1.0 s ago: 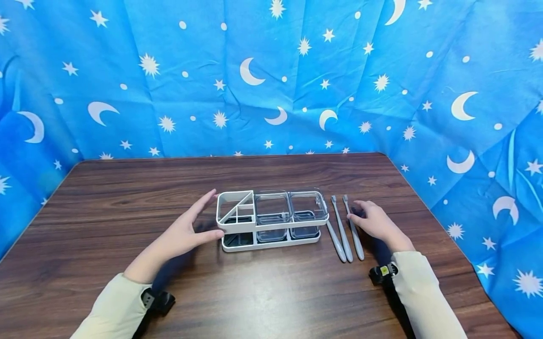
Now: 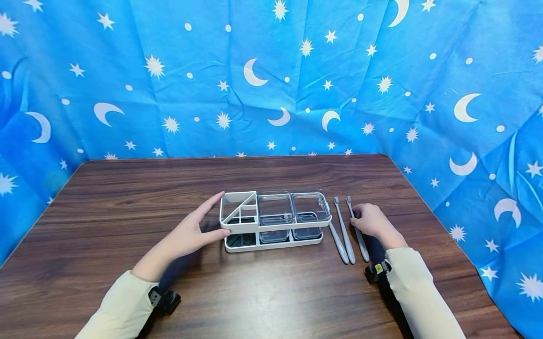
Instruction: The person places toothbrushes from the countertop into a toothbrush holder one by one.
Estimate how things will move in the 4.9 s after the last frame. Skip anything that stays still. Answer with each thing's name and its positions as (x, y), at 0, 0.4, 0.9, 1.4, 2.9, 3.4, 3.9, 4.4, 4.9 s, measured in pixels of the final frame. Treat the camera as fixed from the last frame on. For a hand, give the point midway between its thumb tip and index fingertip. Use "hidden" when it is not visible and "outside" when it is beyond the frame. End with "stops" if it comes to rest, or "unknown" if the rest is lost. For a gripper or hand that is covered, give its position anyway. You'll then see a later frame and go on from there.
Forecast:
gray toothbrush: (357, 231) (363, 223) (355, 183) (312, 157) (258, 164) (250, 176) (248, 192) (247, 204) (245, 206)
right hand: (338, 212) (343, 204) (335, 164) (297, 139) (245, 147) (238, 161) (236, 179) (234, 190) (233, 193)

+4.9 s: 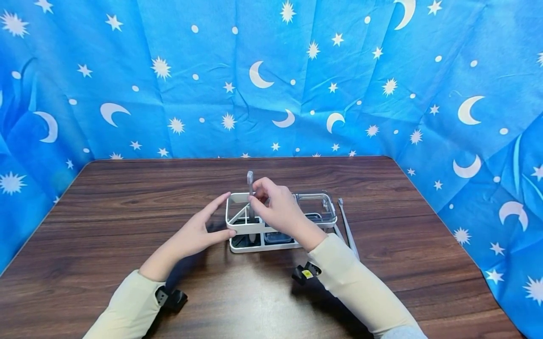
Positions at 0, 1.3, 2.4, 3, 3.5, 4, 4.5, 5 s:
right hand: (240, 195) (237, 195) (324, 182) (338, 196) (331, 209) (331, 213) stops

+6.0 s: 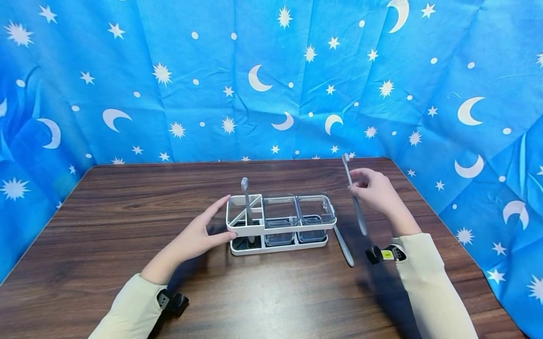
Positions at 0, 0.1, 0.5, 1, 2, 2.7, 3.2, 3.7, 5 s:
gray toothbrush: (354, 196) (350, 191) (332, 177) (311, 163) (278, 170) (266, 190) (261, 204) (260, 209) (260, 210)
right hand: (337, 180) (333, 175) (314, 160) (296, 147) (268, 156) (256, 179) (253, 191) (250, 199) (250, 200)

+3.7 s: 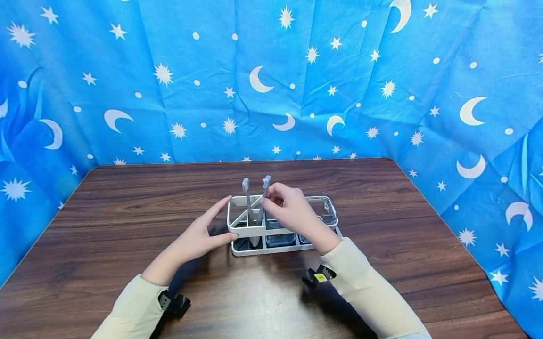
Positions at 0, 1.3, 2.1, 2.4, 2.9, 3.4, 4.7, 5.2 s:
right hand: (251, 200) (252, 201) (307, 183) (326, 184) (333, 198) (327, 214) (328, 224) (326, 227)

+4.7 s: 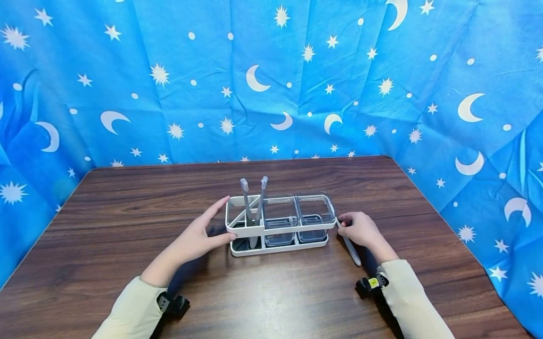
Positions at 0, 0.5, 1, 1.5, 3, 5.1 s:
gray toothbrush: (345, 237) (346, 238) (351, 223) (359, 176) (278, 182) hidden
right hand: (327, 222) (325, 226) (334, 212) (342, 170) (267, 172) unknown

